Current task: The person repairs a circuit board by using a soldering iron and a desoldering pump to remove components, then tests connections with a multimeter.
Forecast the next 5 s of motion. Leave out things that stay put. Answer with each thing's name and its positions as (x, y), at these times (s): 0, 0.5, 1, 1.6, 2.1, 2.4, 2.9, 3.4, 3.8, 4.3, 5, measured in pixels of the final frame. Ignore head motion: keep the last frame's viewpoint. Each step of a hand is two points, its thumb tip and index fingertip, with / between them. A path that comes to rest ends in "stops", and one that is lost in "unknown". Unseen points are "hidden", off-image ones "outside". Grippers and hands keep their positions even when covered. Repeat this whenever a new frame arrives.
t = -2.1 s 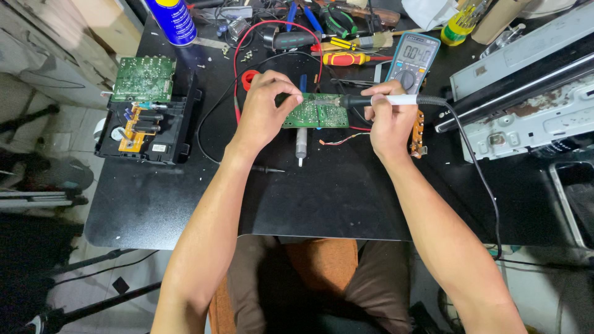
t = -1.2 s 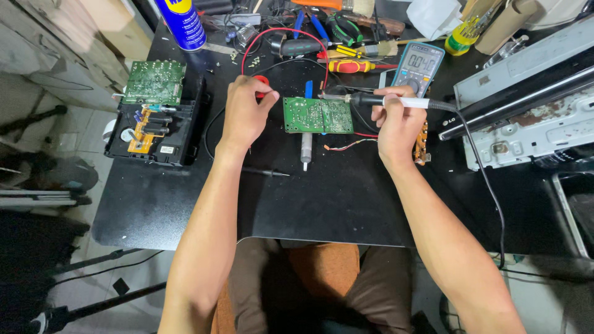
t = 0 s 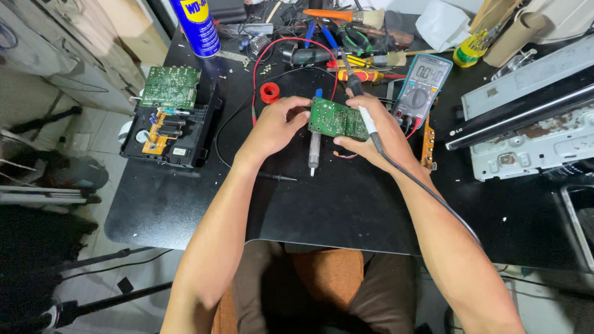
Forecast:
soldering iron with black and white handle: (360, 104) (373, 98) (366, 100) (378, 101) (404, 109) (404, 111) (398, 112) (395, 113) stops
blue and silver desoldering pump: (316, 139) (316, 133) (282, 97) (259, 75) (257, 74) (259, 80) (270, 78) (279, 83) (280, 83) (284, 86) (286, 88)
left hand: (309, 115)/(311, 102) (328, 138)/(310, 119) (283, 97)/(277, 86) (258, 77)/(265, 63) (235, 65)/(241, 54) (235, 69)/(244, 53) (257, 71)/(259, 62) (270, 76)/(270, 68) (273, 78)/(271, 68) (277, 80)/(274, 71) (278, 81)/(276, 75)
right hand: (336, 144)/(350, 102) (344, 136)/(364, 94) (337, 144)/(355, 98) (373, 106)/(373, 86) (414, 99)/(404, 103) (412, 100)/(400, 105) (404, 104)/(393, 108) (401, 106)/(391, 108) (398, 108)/(389, 108) (397, 108)/(388, 109) (393, 110)/(386, 112)

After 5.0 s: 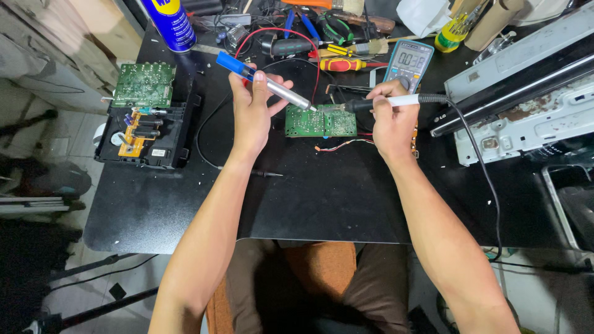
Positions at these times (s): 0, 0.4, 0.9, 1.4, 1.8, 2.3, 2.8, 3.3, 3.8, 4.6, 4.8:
blue and silver desoldering pump: (265, 81) (266, 80) (268, 81) (238, 68) (219, 75) (212, 78) (223, 70) (255, 72) (261, 76) (265, 78) (265, 78)
left hand: (258, 74)/(255, 67) (260, 74)/(255, 66) (266, 76)/(259, 66) (230, 64)/(223, 50) (159, 62)/(217, 74) (194, 66)/(208, 76) (211, 60)/(220, 50) (249, 67)/(247, 55) (259, 71)/(256, 62) stops
right hand: (378, 98)/(371, 100) (378, 97)/(371, 100) (378, 98)/(370, 100) (385, 94)/(379, 95) (384, 91)/(381, 88) (385, 91)/(382, 90) (388, 94)/(381, 98) (386, 94)/(378, 99) stops

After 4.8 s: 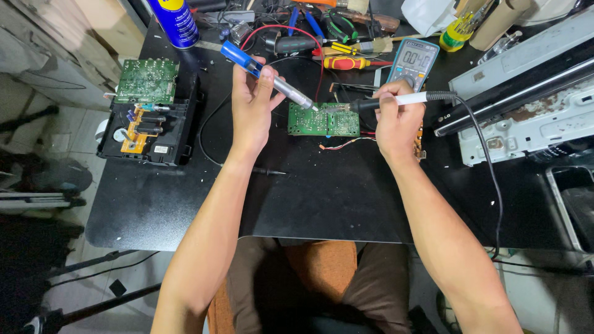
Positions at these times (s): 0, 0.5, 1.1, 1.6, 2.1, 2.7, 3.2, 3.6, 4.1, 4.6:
soldering iron with black and white handle: (381, 103) (379, 103) (380, 102) (390, 85) (368, 82) (391, 92) (366, 95) (343, 107) (351, 97) (378, 83)
green circuit board: (323, 120) (323, 120) (323, 120) (323, 120) (323, 120) (323, 120) (323, 120) (324, 118) (325, 116) (330, 95)
blue and silver desoldering pump: (269, 76) (270, 77) (274, 80) (232, 66) (216, 77) (219, 74) (273, 91) (262, 97) (263, 108) (265, 97)
left hand: (268, 71)/(263, 62) (270, 73)/(264, 64) (280, 75)/(273, 69) (218, 54)/(222, 36) (159, 57)/(213, 73) (195, 62)/(216, 67) (292, 86)/(287, 83) (279, 82)/(279, 80) (281, 92)/(280, 90) (289, 93)/(284, 71)
right hand: (385, 94)/(378, 98) (384, 95)/(376, 98) (384, 95)/(376, 98) (390, 83)/(389, 75) (362, 88)/(363, 74) (384, 84)/(381, 75) (335, 111)/(347, 87) (325, 140)/(330, 113) (326, 141)/(339, 105) (331, 123)/(354, 93)

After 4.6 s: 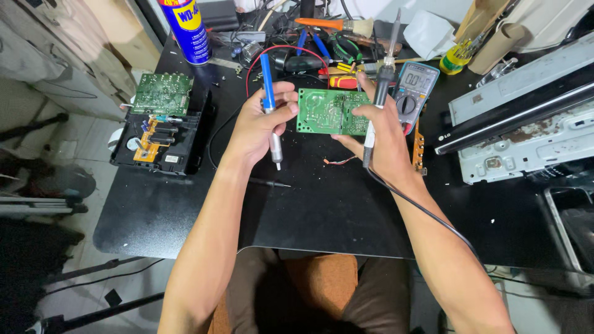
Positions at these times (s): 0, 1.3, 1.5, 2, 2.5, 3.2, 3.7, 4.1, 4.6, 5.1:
soldering iron with black and white handle: (379, 102) (358, 108) (353, 110) (371, 108) (372, 111) (373, 113) (374, 114) (374, 114) (374, 114) (379, 111)
green circuit board: (334, 111) (322, 127) (321, 131) (321, 131) (314, 120) stops
blue and silver desoldering pump: (272, 111) (268, 123) (268, 125) (268, 128) (265, 125) stops
left hand: (295, 109)/(291, 88) (288, 124)/(286, 106) (288, 129)/(284, 113) (292, 133)/(282, 111) (287, 123)/(284, 106) (287, 122)/(284, 106) (287, 122)/(285, 106) (287, 124)/(286, 107) (287, 123)/(288, 107) (288, 119)/(289, 102)
right hand: (334, 138)/(357, 110) (329, 151)/(345, 117) (328, 152)/(342, 119) (380, 109)/(364, 84) (376, 110)/(366, 104) (377, 110)/(368, 108) (375, 110)/(366, 110) (377, 109)/(368, 110) (376, 110)/(368, 107) (382, 108)/(373, 104)

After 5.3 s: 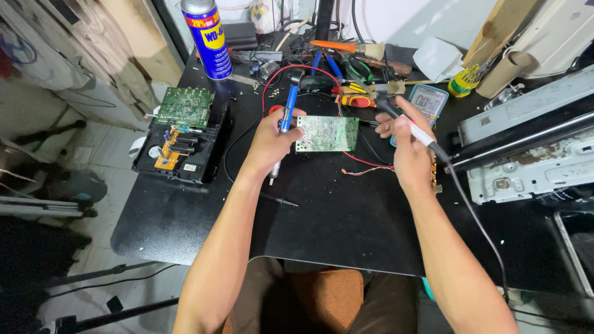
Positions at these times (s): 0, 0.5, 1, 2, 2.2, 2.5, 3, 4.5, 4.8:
soldering iron with black and white handle: (399, 118) (366, 131) (379, 127) (372, 127) (371, 128) (370, 130) (376, 128) (384, 140) (384, 139)
green circuit board: (327, 134) (339, 138) (345, 131) (341, 134) (339, 134) (335, 135) (319, 122) stops
blue and silver desoldering pump: (283, 134) (292, 134) (298, 142) (312, 154) stops
left hand: (303, 133)/(304, 117) (314, 132)/(318, 115) (304, 122)/(310, 125) (329, 135)/(334, 125) (333, 137)/(335, 131) (326, 136)/(331, 127) (313, 123)/(316, 116) (310, 124)/(314, 114) (308, 121)/(315, 113)
right hand: (401, 120)/(398, 105) (341, 165)/(355, 132) (340, 157)/(367, 131) (335, 165)/(361, 132) (334, 166)/(361, 132) (330, 167)/(359, 134) (361, 137)/(365, 121) (383, 135)/(381, 133) (381, 134)/(381, 132)

